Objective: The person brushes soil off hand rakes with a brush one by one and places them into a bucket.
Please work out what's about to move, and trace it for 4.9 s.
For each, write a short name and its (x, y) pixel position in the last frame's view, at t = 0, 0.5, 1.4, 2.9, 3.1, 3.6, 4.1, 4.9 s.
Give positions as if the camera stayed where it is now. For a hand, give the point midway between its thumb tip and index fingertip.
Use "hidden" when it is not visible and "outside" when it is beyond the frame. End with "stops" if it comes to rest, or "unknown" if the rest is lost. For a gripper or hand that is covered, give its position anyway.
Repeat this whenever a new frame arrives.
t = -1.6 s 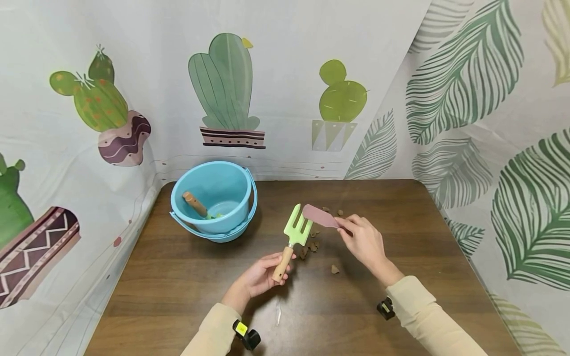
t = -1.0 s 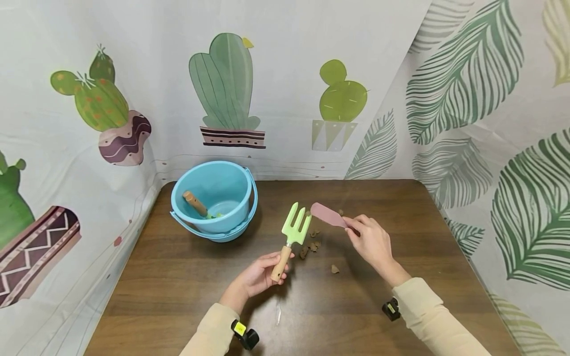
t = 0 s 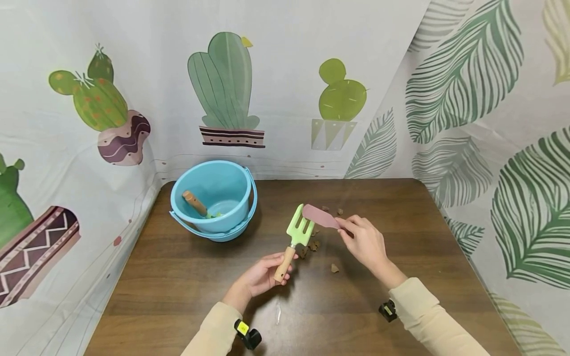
green hand rake with wooden handle: (295, 240) (295, 242) (290, 239) (278, 231) (276, 231) (266, 225) (260, 216) (230, 196)
pink brush with white bristles: (330, 221) (334, 224) (345, 224) (347, 225) (348, 225) (348, 226) (348, 228) (349, 230)
left hand: (293, 259) (292, 259) (288, 257) (275, 245) (272, 244) (261, 239) (253, 226) (219, 204)
right hand: (341, 226) (343, 228) (355, 228) (357, 231) (358, 231) (357, 232) (358, 234) (359, 237)

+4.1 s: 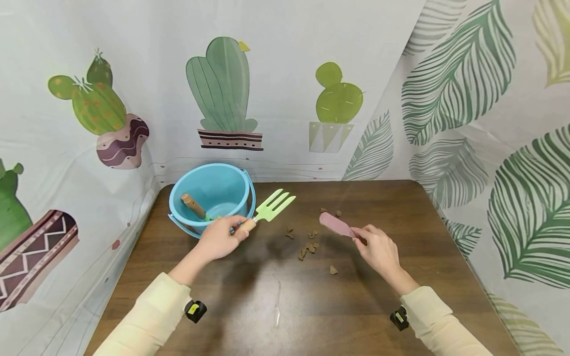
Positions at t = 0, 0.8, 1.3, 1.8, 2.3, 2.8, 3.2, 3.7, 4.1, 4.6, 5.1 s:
green hand rake with wooden handle: (258, 218) (228, 205) (212, 193) (201, 194) (200, 199) (205, 204) (209, 207) (205, 217) (200, 217) stops
pink brush with white bristles: (346, 229) (347, 231) (347, 232) (348, 234) (347, 234) (347, 236) (348, 236) (350, 238) (350, 237) (354, 234) (361, 230)
left hand: (251, 228) (218, 206) (200, 194) (196, 191) (198, 195) (207, 203) (206, 207) (208, 208) (199, 198) (203, 195) (209, 195)
right hand: (356, 235) (357, 238) (358, 240) (357, 241) (358, 242) (357, 243) (358, 245) (360, 245) (360, 244) (366, 244) (372, 242)

